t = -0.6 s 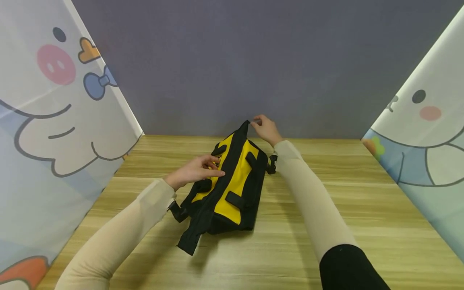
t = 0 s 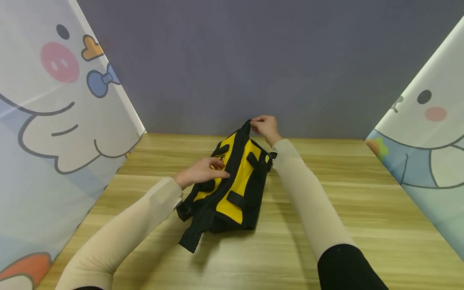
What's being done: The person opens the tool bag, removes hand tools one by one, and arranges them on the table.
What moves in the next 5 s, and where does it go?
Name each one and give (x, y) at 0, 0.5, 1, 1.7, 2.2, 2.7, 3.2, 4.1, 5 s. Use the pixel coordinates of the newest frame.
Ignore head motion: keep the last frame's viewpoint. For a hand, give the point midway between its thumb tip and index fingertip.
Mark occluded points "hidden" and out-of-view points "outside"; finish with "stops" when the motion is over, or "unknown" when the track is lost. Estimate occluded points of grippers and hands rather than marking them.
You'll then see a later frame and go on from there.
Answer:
left hand: (225, 173) (228, 182) (225, 179) (218, 167) (216, 166) (215, 165) stops
right hand: (251, 120) (250, 122) (250, 121) (249, 125) (243, 132) (241, 142) (239, 148) (228, 172) (221, 191)

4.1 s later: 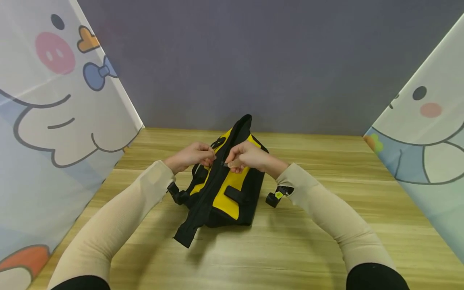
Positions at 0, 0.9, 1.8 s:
right hand: (226, 167) (219, 185) (212, 200)

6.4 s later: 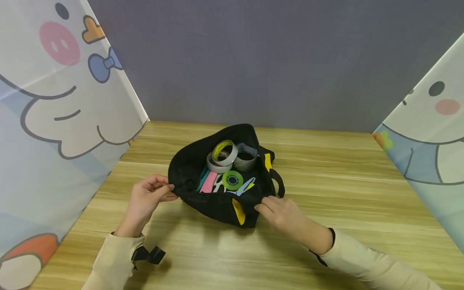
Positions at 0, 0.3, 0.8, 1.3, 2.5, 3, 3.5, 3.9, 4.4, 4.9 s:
yellow glue stick: (249, 187) (249, 187) (249, 187) hidden hidden hidden hidden hidden hidden (237, 186)
right hand: (259, 210) (255, 216) (255, 218) (256, 215) (239, 189) (214, 160) (230, 179) (241, 186) (243, 191) (232, 183)

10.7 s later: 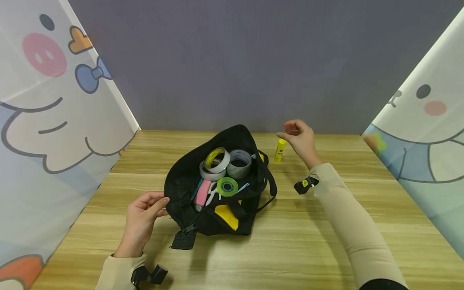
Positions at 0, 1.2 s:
right hand: (282, 128) (232, 108)

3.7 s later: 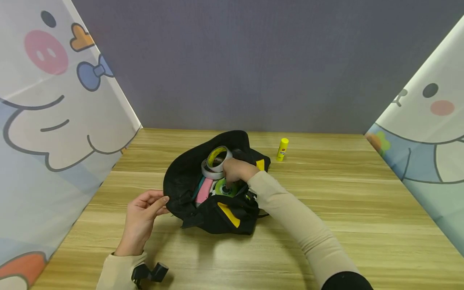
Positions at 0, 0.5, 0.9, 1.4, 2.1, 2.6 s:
green tape roll: (226, 188) (225, 189) (225, 190) (225, 186) (226, 172) (236, 162)
right hand: (226, 188) (225, 190) (228, 185) (228, 179) (230, 165) (243, 156)

